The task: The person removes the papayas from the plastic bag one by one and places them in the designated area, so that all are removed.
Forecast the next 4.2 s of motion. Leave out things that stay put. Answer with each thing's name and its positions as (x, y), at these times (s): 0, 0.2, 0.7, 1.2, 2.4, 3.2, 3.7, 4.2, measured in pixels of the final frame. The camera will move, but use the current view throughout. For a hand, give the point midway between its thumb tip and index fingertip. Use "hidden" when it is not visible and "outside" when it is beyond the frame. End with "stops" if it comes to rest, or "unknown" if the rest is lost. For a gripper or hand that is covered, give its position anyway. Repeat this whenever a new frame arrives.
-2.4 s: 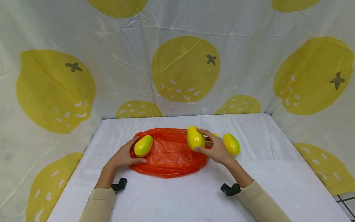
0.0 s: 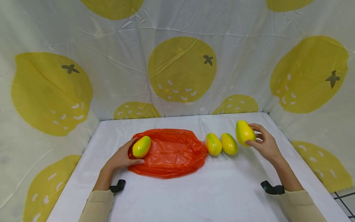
yellow-green papaya: (245, 134) (247, 136) (247, 140) (246, 142) stops
right hand: (244, 133) (246, 134) (246, 138) (244, 140) (245, 140) (246, 135) (238, 132) (216, 132)

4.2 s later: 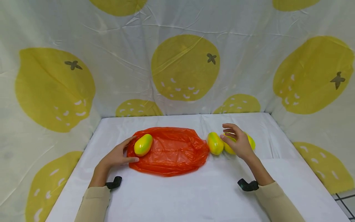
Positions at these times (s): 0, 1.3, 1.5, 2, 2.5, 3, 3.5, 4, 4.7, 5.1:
yellow-green papaya: (144, 145) (144, 145) (144, 145) (144, 145) (144, 145) (144, 144) (143, 145) (144, 146) (161, 141) (170, 141)
right hand: (218, 131) (164, 134) (160, 135) (149, 139) (144, 140) (142, 142) (139, 145) (140, 145) (155, 139) (166, 139)

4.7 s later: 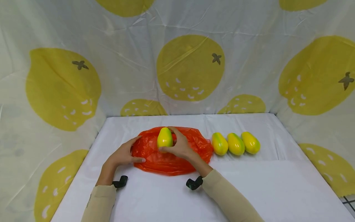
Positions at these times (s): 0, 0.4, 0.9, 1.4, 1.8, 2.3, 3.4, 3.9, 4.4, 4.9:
yellow-green papaya: (165, 140) (174, 140) (189, 137) (200, 137) (211, 136) (229, 133) (259, 132) (266, 135) (268, 140) (267, 143)
right hand: (159, 138) (170, 138) (184, 135) (197, 135) (207, 134) (226, 130) (257, 129) (265, 131) (267, 135) (265, 139)

